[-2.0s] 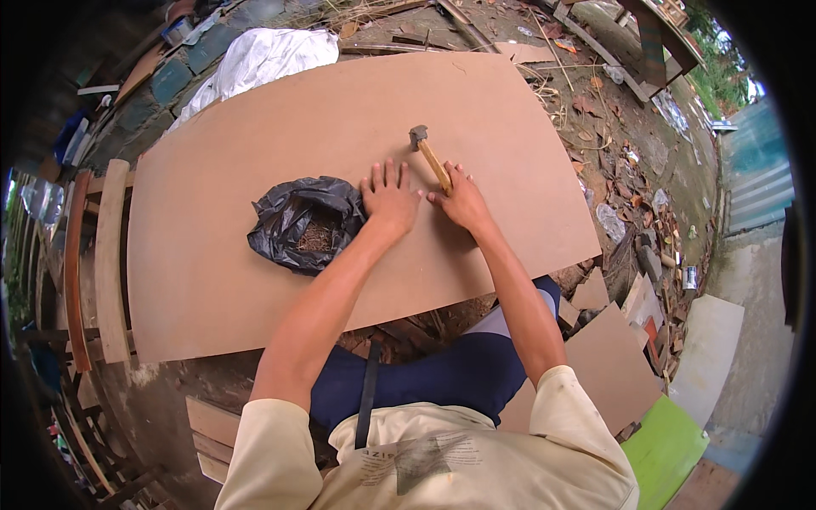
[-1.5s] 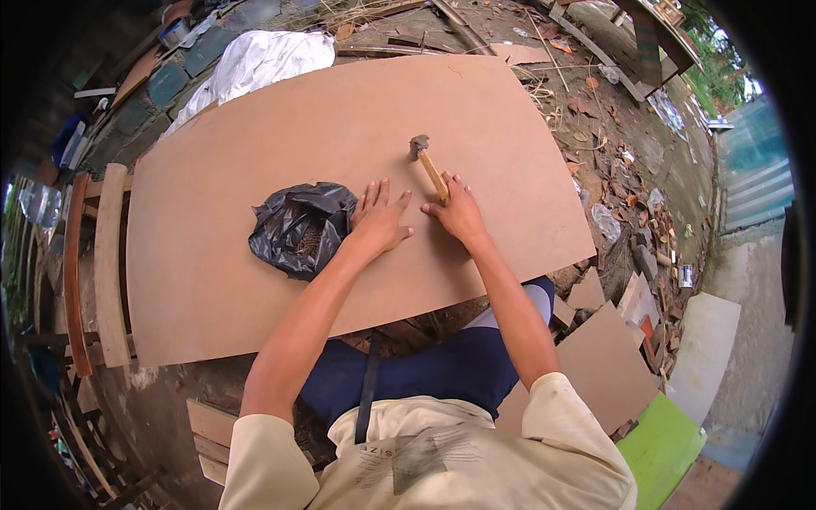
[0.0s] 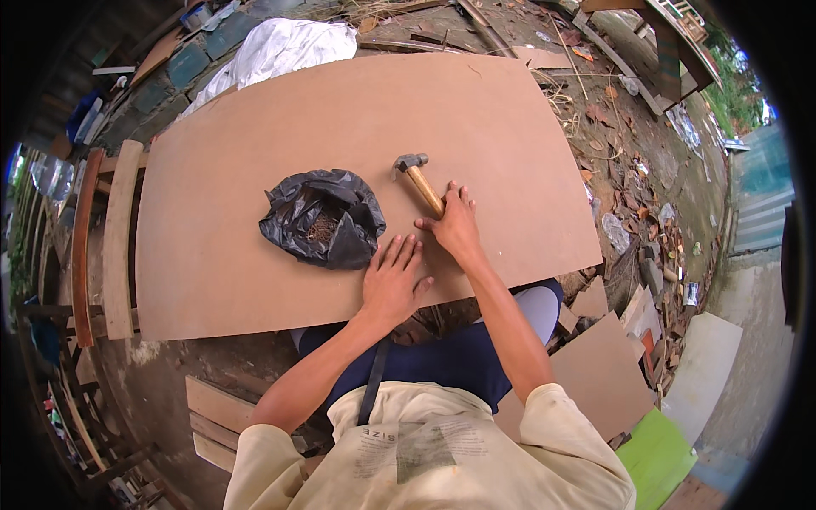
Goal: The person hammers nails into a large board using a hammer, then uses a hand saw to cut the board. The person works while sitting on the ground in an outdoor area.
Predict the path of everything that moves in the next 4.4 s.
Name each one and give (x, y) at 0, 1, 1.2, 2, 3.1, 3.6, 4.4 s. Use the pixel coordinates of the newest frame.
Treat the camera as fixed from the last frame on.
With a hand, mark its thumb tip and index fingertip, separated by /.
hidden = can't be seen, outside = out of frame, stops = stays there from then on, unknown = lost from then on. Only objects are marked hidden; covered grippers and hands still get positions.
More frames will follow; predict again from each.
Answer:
claw hammer with wooden handle: (423, 186) (454, 144) (450, 144) (509, 166) (502, 182) (501, 178) (423, 176)
left hand: (427, 279)/(416, 243) (431, 162)/(414, 132) (430, 158)/(413, 128) (446, 157)/(434, 129) (467, 144)/(447, 114) (468, 189)/(451, 148) (294, 269)/(282, 258)
right hand: (417, 220)/(445, 193) (452, 163)/(481, 144) (450, 162)/(477, 146) (508, 182)/(515, 194) (499, 205)/(508, 216) (498, 199)/(508, 207) (412, 192)/(426, 193)

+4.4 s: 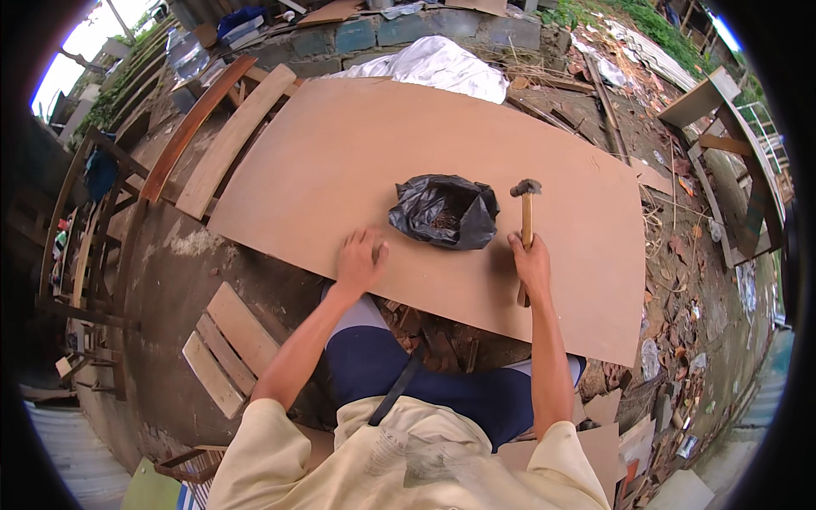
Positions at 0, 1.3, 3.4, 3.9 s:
claw hammer with wooden handle: (527, 229) (526, 219) (511, 275) (490, 245)
large brown board: (440, 204) (440, 204) (426, 209) (412, 203)
left hand: (387, 249)/(381, 234) (398, 195)/(395, 187) (383, 282)/(399, 270) (364, 294)/(371, 306)
right hand: (512, 238)/(522, 245) (512, 227)/(524, 230) (492, 284)/(497, 287) (464, 262)/(472, 264)

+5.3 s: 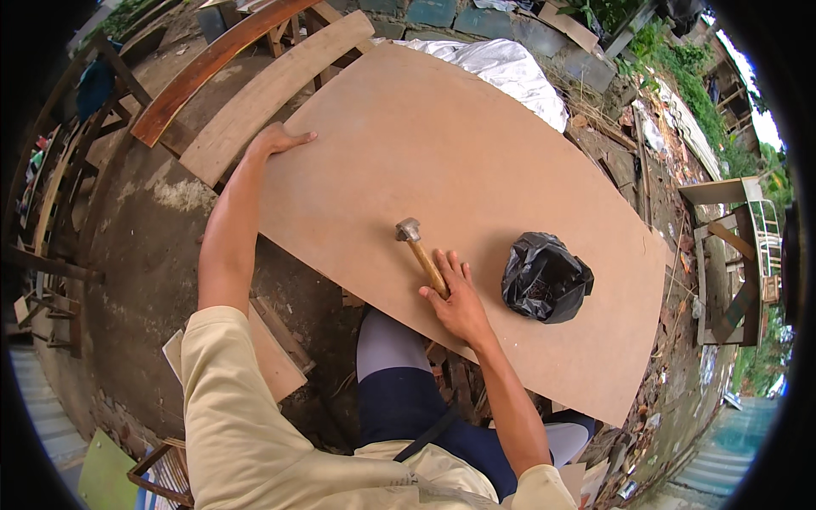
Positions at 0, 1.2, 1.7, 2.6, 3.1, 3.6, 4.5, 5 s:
claw hammer with wooden handle: (425, 260) (628, 271) (641, 356) (637, 369) (634, 375) (636, 375) (616, 388) hidden
large brown board: (453, 217) (485, 250) (485, 250) (522, 274) (530, 274) (532, 275) (489, 241) (489, 241)
left hand: (317, 139)/(283, 140) (470, 229)/(470, 190) (467, 226)/(481, 198) (610, 385)/(623, 372) (611, 388)/(624, 374) (612, 387)/(627, 360) (612, 393)/(629, 377) (606, 379)/(624, 356)
right hand: (422, 289)/(439, 254) (609, 273)/(605, 281) (632, 352)/(635, 357) (633, 371)/(625, 369) (630, 378)/(623, 374) (634, 375)/(627, 373) (614, 382)/(606, 388) (578, 396)/(569, 397)

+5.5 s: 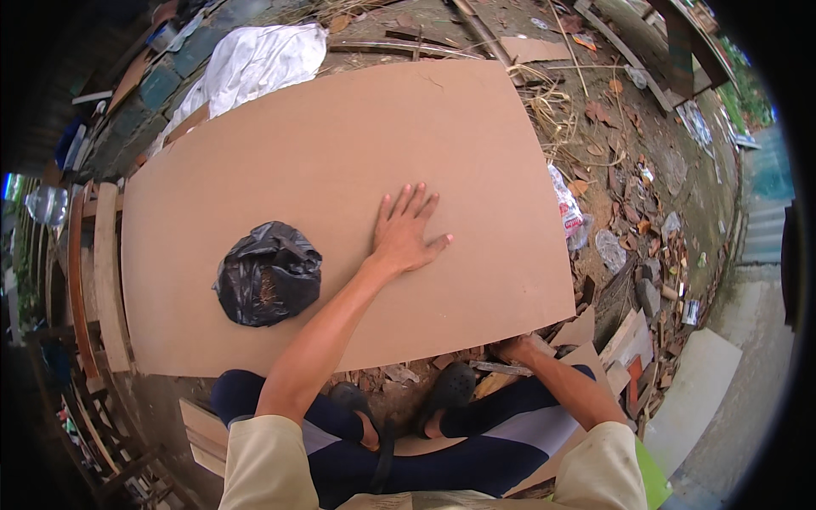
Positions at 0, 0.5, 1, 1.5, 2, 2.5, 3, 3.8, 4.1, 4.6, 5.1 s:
large brown board: (351, 217) (351, 217) (351, 217) (351, 217) (351, 217) (351, 217) (329, 251) (323, 244) (313, 259) (298, 264) (317, 271)
left hand: (439, 232)/(422, 192) (212, 189)/(211, 199) (204, 153)/(175, 166) (203, 164)/(173, 175) (204, 163)/(174, 175) (218, 194)/(194, 181) (275, 370)/(261, 385) (241, 373)/(268, 367) (211, 365)/(238, 357) (208, 355)/(229, 353) (251, 403)/(267, 394)
right hand: (486, 341)/(490, 332) (325, 254)/(339, 252) (275, 226)/(292, 154) (275, 237)/(302, 173) (279, 239)/(304, 174) (283, 218)/(297, 160) (470, 277)/(499, 252) (497, 315)/(522, 329) (437, 327)/(434, 339) (446, 314)/(438, 316) (480, 328)/(475, 334)

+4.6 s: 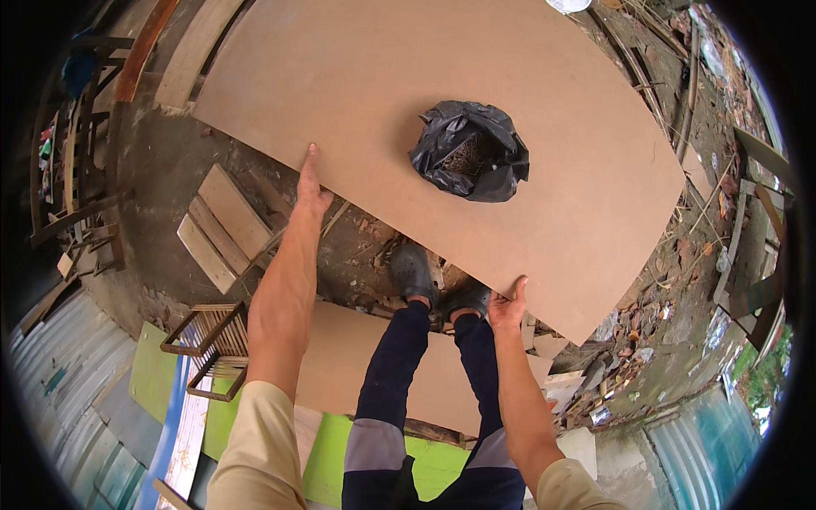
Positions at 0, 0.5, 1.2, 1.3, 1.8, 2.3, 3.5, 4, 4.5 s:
large brown board: (446, 134) (459, 152) (523, 181) stops
hand saw with wooden handle: hidden hidden hidden hidden hidden hidden hidden (623, 123) (606, 131)
left hand: (314, 142)/(324, 150) (315, 213)/(328, 212) (338, 202)/(296, 206) (366, 204)/(316, 196) (613, 225)/(608, 191) (627, 202)/(613, 178) (621, 232)/(590, 206) (622, 149)/(601, 139) (612, 120)/(591, 110)
right hand: (528, 277)/(515, 271) (532, 304)/(517, 301) (527, 300)/(572, 292) (525, 300)/(570, 293) (520, 301)/(545, 290) (611, 263)/(602, 266) (667, 202)/(661, 206) (634, 164)/(630, 167) (592, 152)/(584, 142)

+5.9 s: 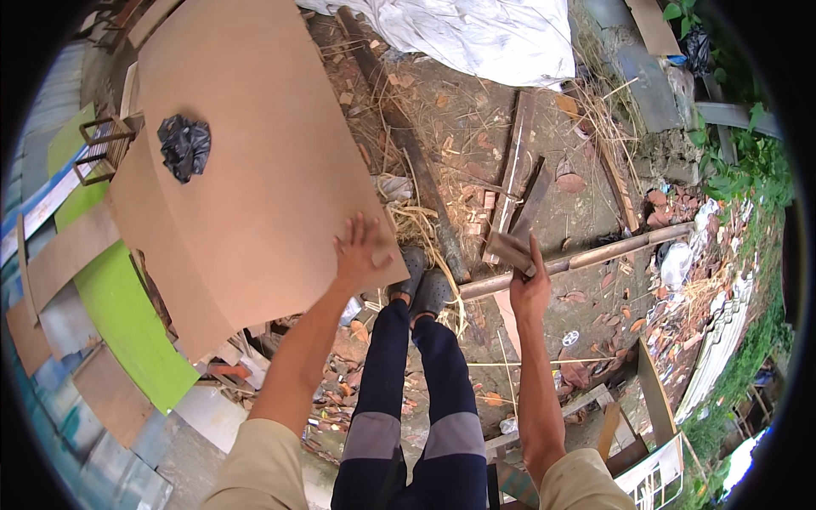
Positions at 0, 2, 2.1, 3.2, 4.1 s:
hand saw with wooden handle: (513, 252) (425, 335) (425, 334) (403, 319) (359, 313)
left hand: (391, 255)/(370, 220) (365, 254)/(367, 233) (365, 253)/(366, 233) (380, 240)/(381, 235) (389, 236)/(388, 233)
right hand: (521, 264)/(531, 237) (366, 361)/(394, 351) (365, 361)/(393, 350) (331, 354)/(366, 340) (288, 329)/(330, 329)

